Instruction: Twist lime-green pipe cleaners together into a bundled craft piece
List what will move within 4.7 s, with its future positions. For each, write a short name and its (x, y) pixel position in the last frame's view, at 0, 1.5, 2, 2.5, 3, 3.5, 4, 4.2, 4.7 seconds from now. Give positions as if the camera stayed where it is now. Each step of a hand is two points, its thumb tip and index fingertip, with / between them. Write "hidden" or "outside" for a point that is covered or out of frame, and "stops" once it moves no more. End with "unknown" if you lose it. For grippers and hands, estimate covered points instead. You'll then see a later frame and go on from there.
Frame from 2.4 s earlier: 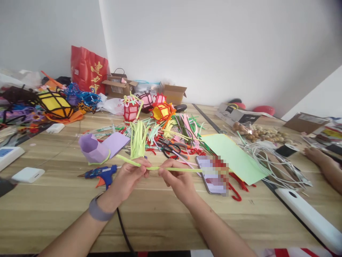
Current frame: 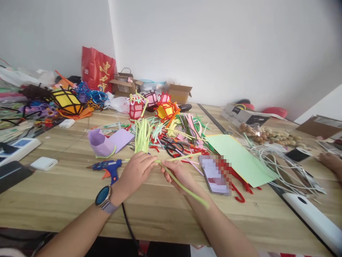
left hand: (154, 163)/(158, 161) (151, 158)/(154, 163) (154, 163)/(156, 167) (150, 156)/(154, 158) (153, 165)/(158, 163) (154, 163)/(155, 168) (153, 159)/(160, 159) (155, 160)/(156, 166) (155, 162)/(158, 165)
right hand: (161, 160)/(162, 171) (165, 156)/(161, 165) (160, 162)/(159, 169) (166, 159)/(165, 160) (161, 159)/(162, 176) (164, 166)/(162, 164) (162, 162)/(159, 167) stops

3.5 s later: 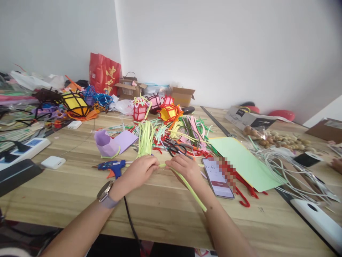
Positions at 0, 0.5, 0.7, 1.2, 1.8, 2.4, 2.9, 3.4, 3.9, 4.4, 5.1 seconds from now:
left hand: (157, 164)/(158, 170) (156, 161)/(163, 160) (158, 162)/(158, 167) (158, 163)/(161, 166) (159, 163)/(161, 167) (159, 162)/(161, 166) (157, 162)/(160, 164) (158, 165)/(161, 163) (157, 165)/(160, 164) (156, 161)/(158, 164) (158, 167)/(161, 166)
right hand: (167, 167)/(165, 165) (164, 164)/(162, 168) (163, 166)/(161, 170) (164, 166)/(162, 171) (164, 166)/(162, 169) (165, 166)/(161, 166) (164, 164)/(162, 167) stops

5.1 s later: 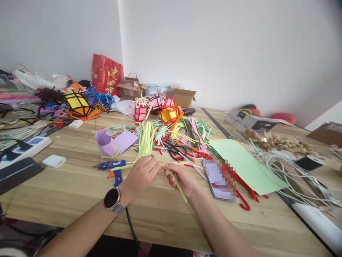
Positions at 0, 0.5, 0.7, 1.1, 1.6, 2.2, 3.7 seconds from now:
lime-green pipe cleaner strands: (163, 165) (162, 165) (162, 164) (161, 165) (161, 165) (160, 163) (169, 157)
right hand: (163, 163)/(164, 171) (164, 163)/(165, 171) (164, 162)/(165, 170) (162, 163)/(163, 173) (162, 163)/(164, 171) (166, 167)/(164, 160) (169, 158)/(168, 163)

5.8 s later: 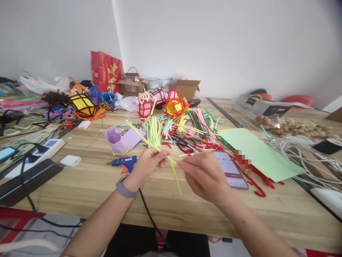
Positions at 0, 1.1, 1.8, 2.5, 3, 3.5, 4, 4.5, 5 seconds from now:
lime-green pipe cleaner strands: (159, 150) (155, 154) (156, 151) (168, 146) (152, 151) (159, 150) (156, 149) (151, 149) (161, 149)
left hand: (169, 151)/(169, 156) (171, 156)/(169, 159) (171, 152)/(168, 157) (170, 151)/(173, 161) (172, 158)/(169, 160) (175, 155)/(170, 163) (172, 155)/(170, 159) (172, 153)/(170, 158) (174, 154)/(169, 161)
right hand: (182, 173)/(177, 165) (172, 157)/(170, 167) (174, 161)/(172, 157) (183, 160)/(177, 159) (173, 159)/(174, 170) (177, 165)/(173, 165) (178, 161)/(176, 166) (175, 159)/(176, 167) (176, 165)/(172, 163)

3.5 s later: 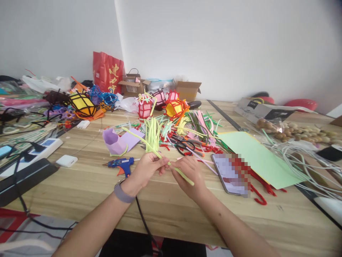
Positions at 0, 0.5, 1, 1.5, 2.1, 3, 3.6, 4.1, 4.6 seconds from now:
lime-green pipe cleaner strands: (156, 153) (152, 152) (148, 151) (158, 151) (156, 149) (146, 148) (150, 144) (142, 149) (155, 147)

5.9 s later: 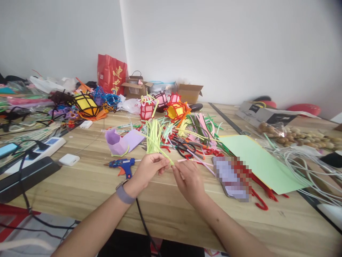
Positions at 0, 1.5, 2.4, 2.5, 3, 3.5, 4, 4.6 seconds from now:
lime-green pipe cleaner strands: (158, 148) (150, 143) (155, 146) (157, 139) (155, 133) (140, 138) (141, 145) (148, 144)
right hand: (173, 168)/(172, 175) (170, 168)/(170, 178) (169, 170)/(168, 180) (167, 170)/(166, 181) (170, 170)/(169, 179) (169, 170)/(164, 179) (170, 168)/(171, 169) (168, 173)/(168, 179)

